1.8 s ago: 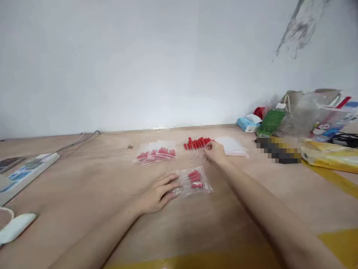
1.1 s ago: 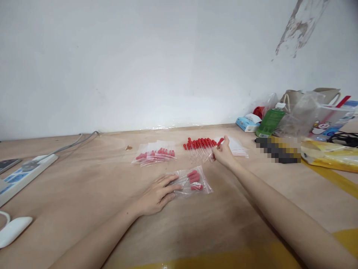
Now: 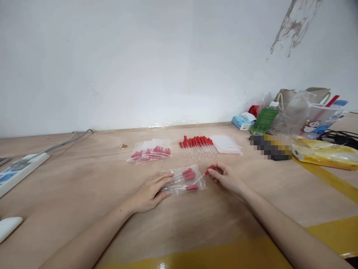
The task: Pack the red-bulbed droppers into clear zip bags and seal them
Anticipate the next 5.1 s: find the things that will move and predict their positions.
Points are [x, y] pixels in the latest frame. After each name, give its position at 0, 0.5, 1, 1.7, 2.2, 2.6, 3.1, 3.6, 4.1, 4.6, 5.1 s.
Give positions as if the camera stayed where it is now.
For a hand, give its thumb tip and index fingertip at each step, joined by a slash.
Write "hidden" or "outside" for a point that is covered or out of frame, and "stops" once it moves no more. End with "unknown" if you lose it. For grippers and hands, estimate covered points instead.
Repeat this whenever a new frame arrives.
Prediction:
clear zip bag: [185, 180] [183, 180] [183, 181] [174, 194] [145, 194] [116, 155] stops
clear zip bag: hidden hidden hidden hidden hidden [222, 141] [223, 143] [173, 170] [173, 179] [178, 181] [180, 182]
red-bulbed dropper: [204, 175] [196, 178] [185, 181] [174, 195] hidden hidden hidden hidden hidden hidden hidden
red-bulbed dropper: hidden hidden hidden hidden hidden hidden hidden hidden hidden [189, 147] [208, 157]
left hand: [169, 192]/[176, 180] [169, 192]/[176, 177] [169, 193]/[176, 177] [157, 179]/[168, 171] [148, 216]/[156, 194] [113, 164]/[120, 158] [116, 161]/[123, 155] [155, 178]/[161, 169] [180, 200]/[184, 187] [174, 198]/[182, 184] [174, 197]/[182, 185]
right hand: [208, 169]/[210, 169] [202, 179]/[203, 178] [198, 180]/[201, 182] [197, 190]/[197, 192] [208, 169]/[209, 171] [222, 148]/[224, 145] [227, 142]/[226, 146] [182, 191]/[179, 193] [191, 148]/[191, 144] [187, 145]/[186, 144] [204, 156]/[215, 141]

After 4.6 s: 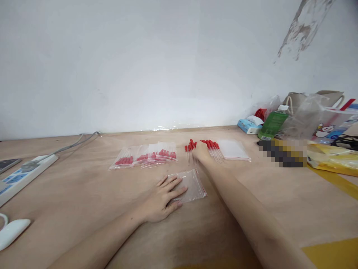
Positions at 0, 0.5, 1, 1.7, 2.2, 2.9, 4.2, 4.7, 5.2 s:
clear zip bag: [185, 186] [187, 188] [187, 189] [189, 191] [190, 188] stops
red-bulbed dropper: [194, 151] [215, 161] [212, 169] [196, 186] [191, 187] stops
red-bulbed dropper: hidden hidden hidden hidden hidden [202, 152] [211, 170] [197, 179] [191, 182]
left hand: [181, 204]/[188, 189] [180, 203]/[188, 191] [177, 197]/[187, 188] [181, 202]/[191, 187] [178, 195]/[184, 188] [176, 198]/[184, 186] [177, 197]/[182, 178] [177, 197]/[182, 178] [178, 198]/[183, 185]
right hand: [192, 149]/[192, 147] [211, 160]/[222, 145] [213, 167]/[216, 161] [199, 189]/[199, 187] [203, 184]/[201, 187] [199, 155]/[200, 147] [213, 166]/[217, 166] [203, 177]/[205, 177] [206, 172]/[205, 174]

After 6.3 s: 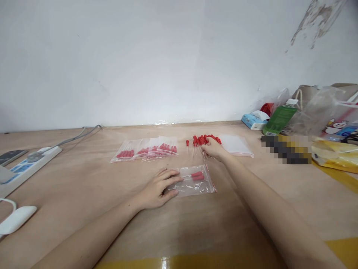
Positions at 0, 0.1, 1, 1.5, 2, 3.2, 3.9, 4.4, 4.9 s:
red-bulbed dropper: [205, 147] [207, 148] [216, 167] [206, 175] [196, 179] [192, 179] stops
red-bulbed dropper: hidden hidden hidden hidden hidden [208, 144] [222, 167] [205, 177] [194, 180]
right hand: [202, 147]/[202, 140] [205, 150]/[206, 139] [216, 163]/[223, 159] [210, 174]/[212, 172] [203, 180]/[204, 179] [207, 145]/[208, 136] [224, 163]/[230, 160] [208, 180]/[209, 176] [206, 184]/[206, 177]

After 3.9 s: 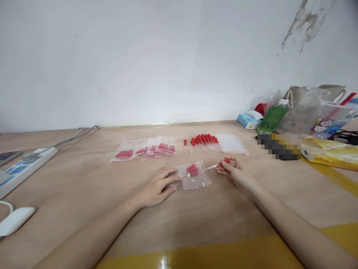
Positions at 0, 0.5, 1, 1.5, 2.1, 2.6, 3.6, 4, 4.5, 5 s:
red-bulbed dropper: [218, 164] [202, 175] [191, 178] stops
red-bulbed dropper: hidden hidden hidden hidden [200, 148] [200, 145] [204, 173] [195, 177] [190, 180] [191, 181]
right hand: [220, 161]/[226, 158] [205, 177]/[206, 174] [204, 181]/[203, 175] [201, 180]/[207, 182] [198, 151]/[200, 146] [198, 144]/[199, 138] [210, 172]/[213, 171] [204, 172]/[205, 176] [201, 172]/[208, 175] [201, 177]/[208, 177]

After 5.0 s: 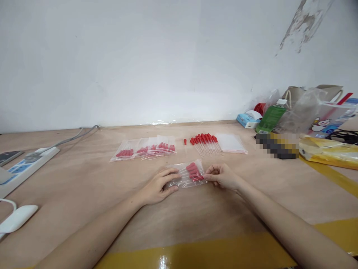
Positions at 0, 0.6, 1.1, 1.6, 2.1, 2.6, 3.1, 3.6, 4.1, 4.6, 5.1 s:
clear zip bag: [186, 174] [190, 180] [195, 176] [173, 171] [134, 148] stops
clear zip bag: hidden hidden hidden hidden [228, 141] [228, 142] [179, 180] [175, 189] [176, 186] stops
red-bulbed dropper: [186, 170] [190, 175] [196, 171] hidden hidden hidden hidden hidden hidden hidden hidden
red-bulbed dropper: [185, 167] [190, 172] [196, 167] hidden hidden hidden hidden hidden hidden hidden hidden
red-bulbed dropper: [185, 146] [185, 146] [185, 146] [185, 146] [185, 146] [185, 146] [185, 146] [185, 146] [205, 157] [201, 168] [193, 182]
left hand: [177, 188]/[184, 177] [178, 191]/[184, 179] [169, 169]/[167, 159] [172, 167]/[168, 158] [137, 148]/[129, 135] [143, 157]/[143, 151] [163, 173]/[168, 165] [170, 189]/[181, 187] [178, 196]/[185, 183] [180, 197]/[186, 181] [180, 198]/[186, 178]
right hand: [201, 175]/[208, 176] [200, 171]/[203, 168] [208, 162]/[209, 164] [199, 176]/[202, 176] [225, 145]/[229, 145] [226, 144]/[229, 147] [190, 182]/[190, 181] [185, 148]/[186, 144] [202, 154]/[209, 142] [200, 165]/[206, 159] [199, 182]/[201, 178]

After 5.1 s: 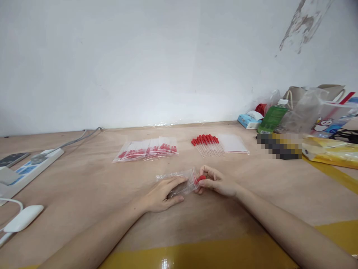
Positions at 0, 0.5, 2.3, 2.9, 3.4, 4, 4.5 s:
clear zip bag: [178, 184] [181, 182] [186, 174] stops
red-bulbed dropper: [195, 182] [191, 185] [186, 180] stops
red-bulbed dropper: hidden hidden [209, 153] [210, 162] [191, 174] [187, 175] [186, 175]
left hand: [183, 198]/[188, 179] [176, 196]/[184, 183] [175, 186]/[182, 180] [175, 186]/[181, 176] [175, 186]/[180, 173] [175, 187]/[181, 180] [175, 187]/[182, 179]
right hand: [201, 182]/[203, 178] [200, 185]/[202, 186] [206, 150]/[210, 138] [210, 160]/[214, 156] [199, 173]/[199, 171] [203, 145]/[202, 146] [207, 144]/[210, 135]

